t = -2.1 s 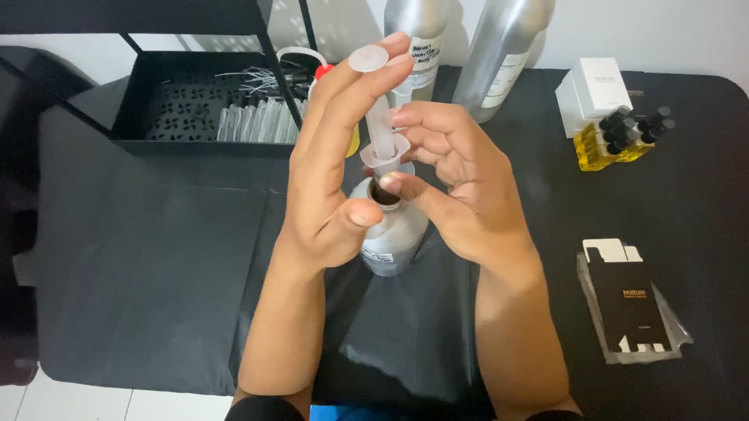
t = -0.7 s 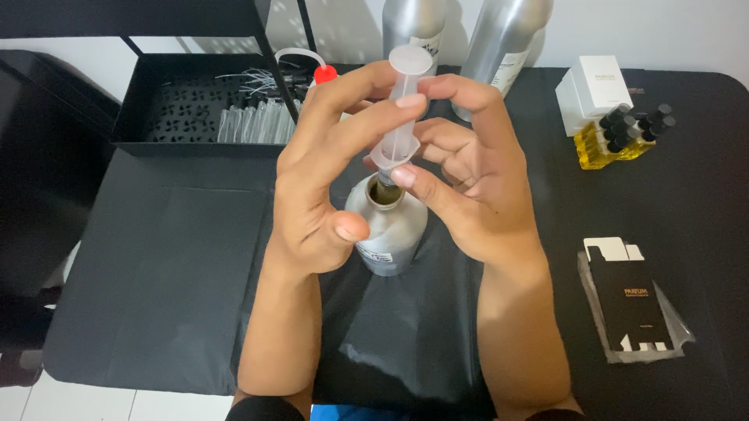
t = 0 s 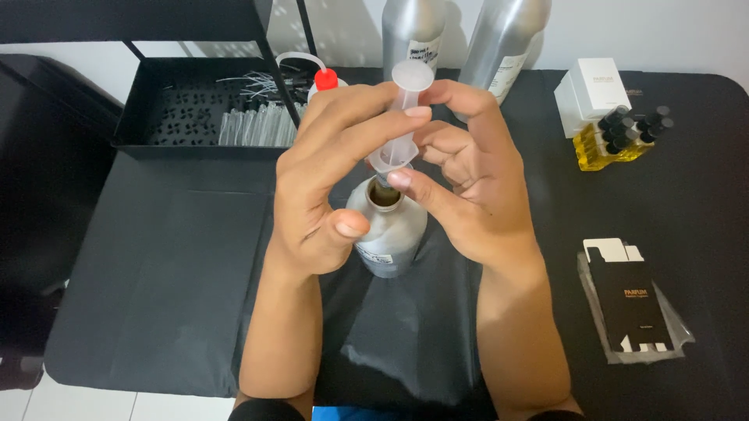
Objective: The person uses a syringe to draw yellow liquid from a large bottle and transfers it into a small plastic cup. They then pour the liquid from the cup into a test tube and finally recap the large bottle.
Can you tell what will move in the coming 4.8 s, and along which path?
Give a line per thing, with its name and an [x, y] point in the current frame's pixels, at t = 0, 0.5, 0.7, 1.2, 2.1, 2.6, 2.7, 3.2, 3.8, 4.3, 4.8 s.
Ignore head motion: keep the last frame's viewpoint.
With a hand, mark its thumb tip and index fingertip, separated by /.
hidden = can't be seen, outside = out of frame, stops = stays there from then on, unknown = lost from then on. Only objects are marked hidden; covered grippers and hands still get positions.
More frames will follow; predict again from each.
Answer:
clear plastic syringe with tube: [391, 165] [409, 161] [436, 152] [546, 128] [679, 109] [614, 112] [610, 117] [624, 121] [604, 149] [609, 151] [590, 148]
left hand: [349, 226]/[418, 120] [351, 259]/[422, 125] [308, 210]/[391, 101] [359, 193]/[398, 103] [333, 143]/[401, 106] [319, 141]/[390, 102] [316, 143]/[389, 102] [319, 147]/[391, 102] [318, 147]/[386, 93] [387, 241]/[398, 116] [393, 267]/[419, 179]
right hand: [392, 174]/[422, 100] [413, 175]/[462, 104] [435, 162]/[486, 95] [575, 125]/[681, 75] [729, 112]/[746, 99] [663, 104]/[732, 84] [659, 108]/[716, 84] [670, 117]/[729, 79] [648, 159]/[726, 101] [646, 149]/[727, 99] [635, 155]/[722, 93]

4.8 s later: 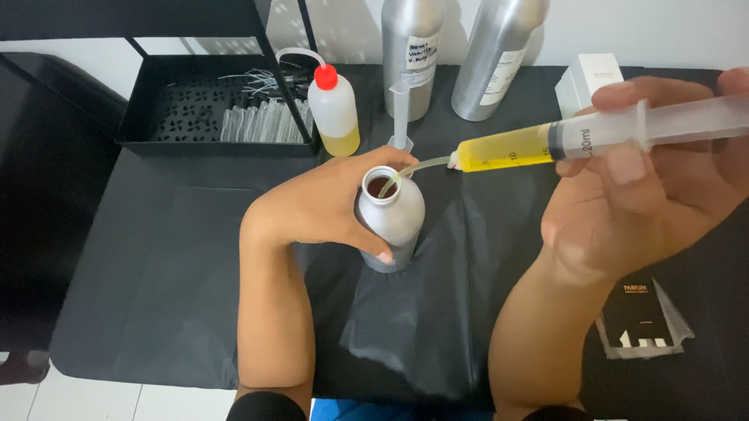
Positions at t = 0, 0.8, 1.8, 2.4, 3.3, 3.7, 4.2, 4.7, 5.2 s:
clear plastic syringe with tube: [583, 137] [635, 125] [614, 80] [593, 77] [560, 78] [569, 77] [666, 85] [682, 87] [609, 126]
open aluminium bottle: [389, 225] [380, 209] [319, 188] stops
plastic graduated cylinder: [400, 117] [400, 117] [400, 117] [400, 117] [400, 117] [409, 108] [437, 103] [486, 110] [496, 172]
left hand: [390, 257]/[416, 171] [388, 236]/[393, 172] [329, 196]/[317, 146] [352, 180]/[261, 48] [415, 137]/[432, 119] [409, 127]/[422, 106] [433, 148]/[452, 98] [467, 166]/[493, 114] [480, 200]/[498, 175]
right hand: [626, 144]/[710, 80] [678, 128]/[711, 112] [658, 82]/[718, 45] [623, 68]/[708, 45] [571, 72]/[646, 48] [583, 73]/[659, 46] [696, 94]/outside [707, 104]/outside [634, 146]/[654, 93]

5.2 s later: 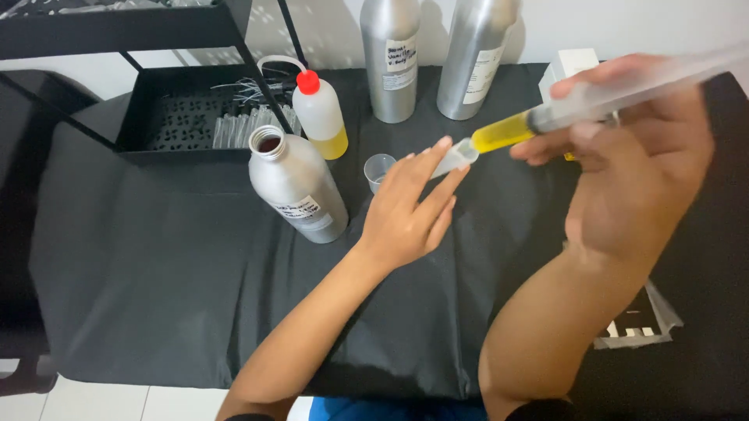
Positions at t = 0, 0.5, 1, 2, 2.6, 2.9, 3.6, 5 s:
clear plastic syringe with tube: [555, 115] [439, 190] [410, 209] [394, 193] [404, 173] [398, 168] [394, 168] [385, 173]
plastic graduated cylinder: [449, 163] [397, 236] [373, 237] [390, 250] [393, 240] [392, 235] [388, 238] [385, 241]
left hand: [451, 193]/[465, 168] [405, 241]/[425, 230] [386, 243]/[377, 231] [410, 253]/[385, 243] [408, 250]/[386, 230] [405, 247]/[387, 227] stops
right hand: [578, 133]/[594, 81] [516, 149]/[458, 194] [533, 176]/[442, 170] [422, 184]/[439, 104] [421, 161]/[451, 83] [406, 159]/[459, 66] [394, 162]/[445, 71] [389, 165]/[418, 100]

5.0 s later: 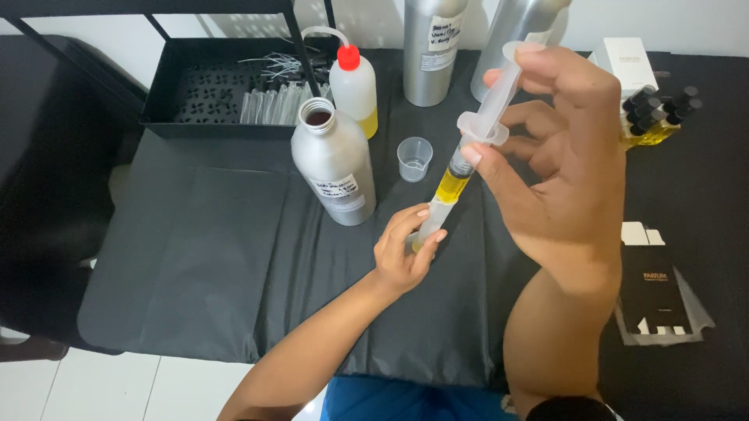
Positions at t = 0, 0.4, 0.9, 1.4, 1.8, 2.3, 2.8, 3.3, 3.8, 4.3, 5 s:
clear plastic syringe with tube: [469, 149] [468, 148] [468, 149] [469, 151] [468, 154] [482, 159] [476, 166] [488, 170] [498, 183] stops
plastic graduated cylinder: [431, 225] [431, 224] [431, 225] [432, 225] [433, 225] [438, 228] [434, 224] [442, 228] [447, 235] stops
left hand: [443, 232]/[426, 214] [443, 232]/[425, 214] [441, 232]/[424, 215] [441, 232]/[425, 214] [438, 232]/[427, 213] [444, 237]/[436, 216] [439, 233]/[428, 214] [446, 239]/[435, 219] [450, 245]/[442, 224] stops
right hand: [470, 141]/[524, 69] [468, 142]/[515, 73] [474, 140]/[510, 80] [473, 140]/[507, 96] [470, 139]/[498, 113] [480, 137]/[501, 119] [485, 132]/[479, 103] [519, 121]/[479, 74] [538, 122]/[460, 195] [571, 113]/[453, 127] [523, 132]/[461, 130]

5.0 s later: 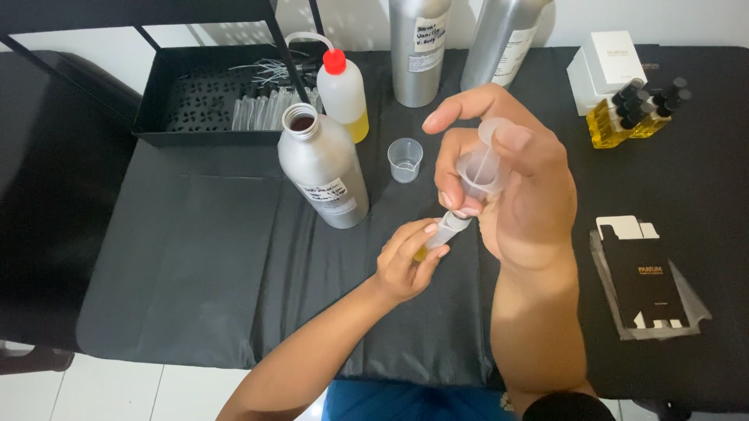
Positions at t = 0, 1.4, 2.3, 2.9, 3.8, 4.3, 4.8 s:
clear plastic syringe with tube: [475, 184] [476, 194] [477, 195] [474, 197] [477, 198] [495, 186] [496, 190]
right hand: [492, 133]/[435, 132] [519, 166]/[441, 151] [519, 159]/[436, 158] [544, 157]/[427, 170] [540, 162]/[432, 176] [536, 135]/[462, 165] [527, 147]/[468, 169]

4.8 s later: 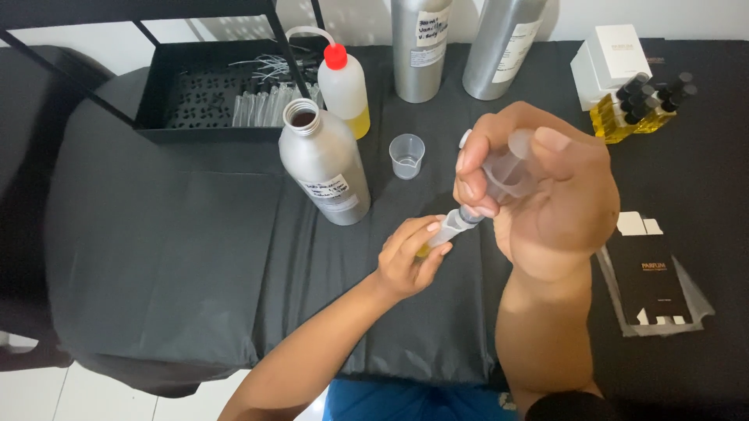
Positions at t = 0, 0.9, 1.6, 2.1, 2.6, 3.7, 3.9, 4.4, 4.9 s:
clear plastic syringe with tube: [501, 185] [485, 180] [592, 122] [591, 136] [594, 134] [558, 147] [547, 150] [562, 144] [564, 88]
plastic graduated cylinder: [441, 234] [432, 227] [433, 220] [432, 220] [435, 223] [436, 226] [437, 224] [436, 226] [424, 212]
left hand: [445, 245]/[437, 228] [438, 239]/[418, 216] [440, 234]/[423, 207] [439, 232]/[422, 208] [440, 234]/[425, 211] [443, 237]/[429, 215] [441, 235]/[429, 213] [446, 232]/[429, 214] [432, 219]/[419, 195]
right hand: [533, 141]/[472, 164] [503, 168]/[465, 162] [632, 87]/[643, 81] [646, 123]/[680, 95] [706, 101]/[670, 106] [678, 100]/[664, 28] [657, 111]/[656, 31] [666, 125]/[683, 29] [594, 101]/[680, 34]

